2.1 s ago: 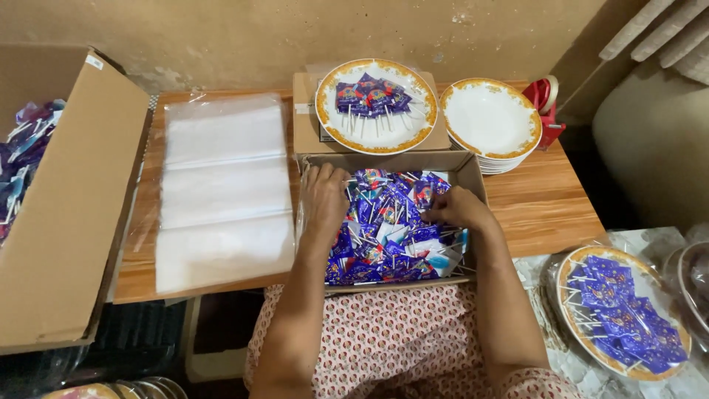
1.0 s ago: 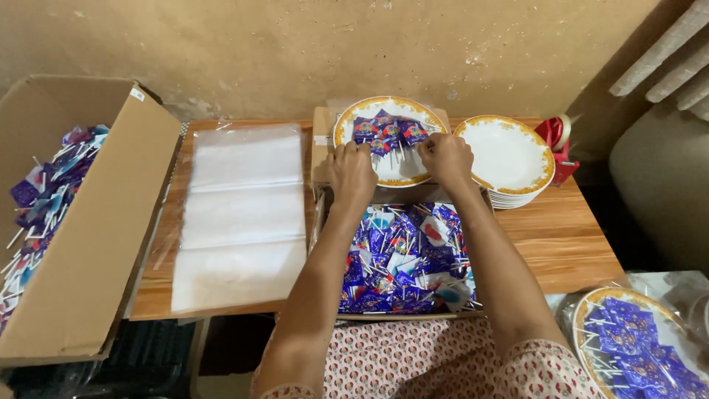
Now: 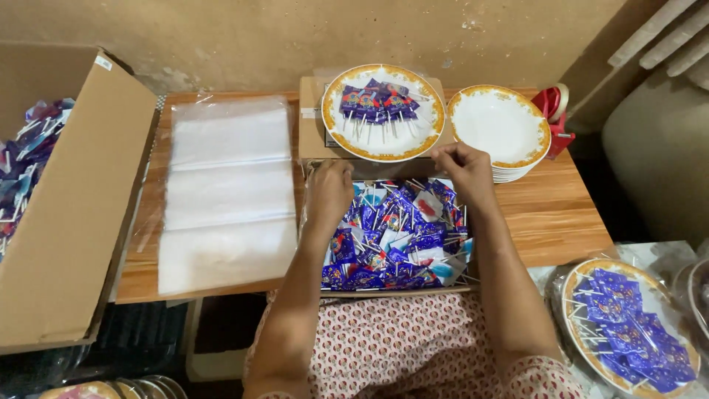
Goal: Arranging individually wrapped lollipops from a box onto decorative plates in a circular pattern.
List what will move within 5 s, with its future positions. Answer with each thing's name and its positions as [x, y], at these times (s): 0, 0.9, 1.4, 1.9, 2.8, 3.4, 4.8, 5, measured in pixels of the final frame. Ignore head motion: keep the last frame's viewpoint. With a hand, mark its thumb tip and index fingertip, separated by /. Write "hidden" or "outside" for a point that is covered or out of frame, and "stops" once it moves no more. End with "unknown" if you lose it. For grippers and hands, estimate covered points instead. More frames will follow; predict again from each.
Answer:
purple wrapped lollipop: hidden hidden hidden hidden [386, 184] [367, 152] [384, 117] [384, 117]
blue lollipop in purple wrapper: hidden hidden hidden [428, 206] [432, 181] [403, 116] stops
left hand: [348, 173]/[352, 172] [348, 192]/[348, 186] [362, 192]/[368, 190] [367, 200]/[356, 203] [364, 205]/[367, 200] [355, 187]/[358, 183] [353, 119]/[349, 121] [347, 145]/[347, 144]
right hand: [433, 154]/[432, 153] [389, 202]/[391, 194] [438, 184]/[434, 182] [425, 206]/[433, 211] [423, 208]/[430, 206] [412, 129]/[415, 128] [434, 102]/[434, 99] [431, 108]/[432, 102]

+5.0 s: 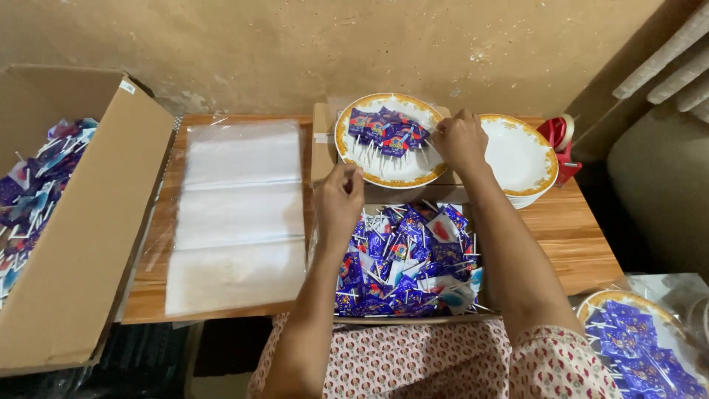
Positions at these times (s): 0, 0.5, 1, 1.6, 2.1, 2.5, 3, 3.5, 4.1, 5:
blue lollipop in purple wrapper: hidden hidden hidden hidden hidden [365, 224] [367, 223] [361, 194] [345, 181] [359, 185]
left hand: [359, 172]/[359, 170] [352, 197]/[354, 195] [357, 298]/[352, 253] [395, 302]/[381, 242] [366, 217]/[355, 204] [351, 226]/[364, 206] [345, 226]/[364, 211] [365, 213]/[353, 219] [347, 209]/[341, 207] [356, 218]/[353, 212]
right hand: [439, 135]/[440, 130] [445, 139]/[448, 136] [462, 305]/[458, 254] [423, 296]/[427, 230] [410, 216]/[430, 195] [447, 217]/[459, 197] [444, 227]/[448, 214] [453, 229]/[446, 208] [435, 276]/[448, 275] [454, 222]/[456, 218]

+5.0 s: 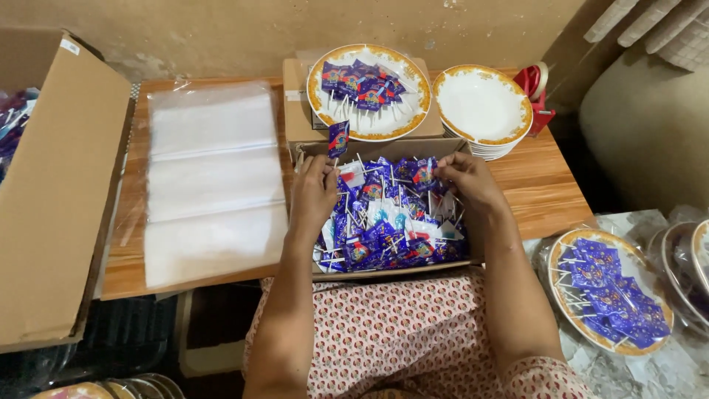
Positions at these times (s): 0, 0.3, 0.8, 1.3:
blue lollipop in purple wrapper: [338, 139] [346, 140] [342, 139] [352, 107]
purple wrapped lollipop: [422, 173] [413, 169] [423, 172] [393, 111]
left hand: [337, 172]/[333, 167] [344, 177]/[343, 171] [334, 174]/[336, 168] [345, 134]/[345, 135]
right hand: [435, 170]/[436, 167] [431, 172]/[436, 160] [427, 190]/[430, 189] [405, 130]/[409, 128]

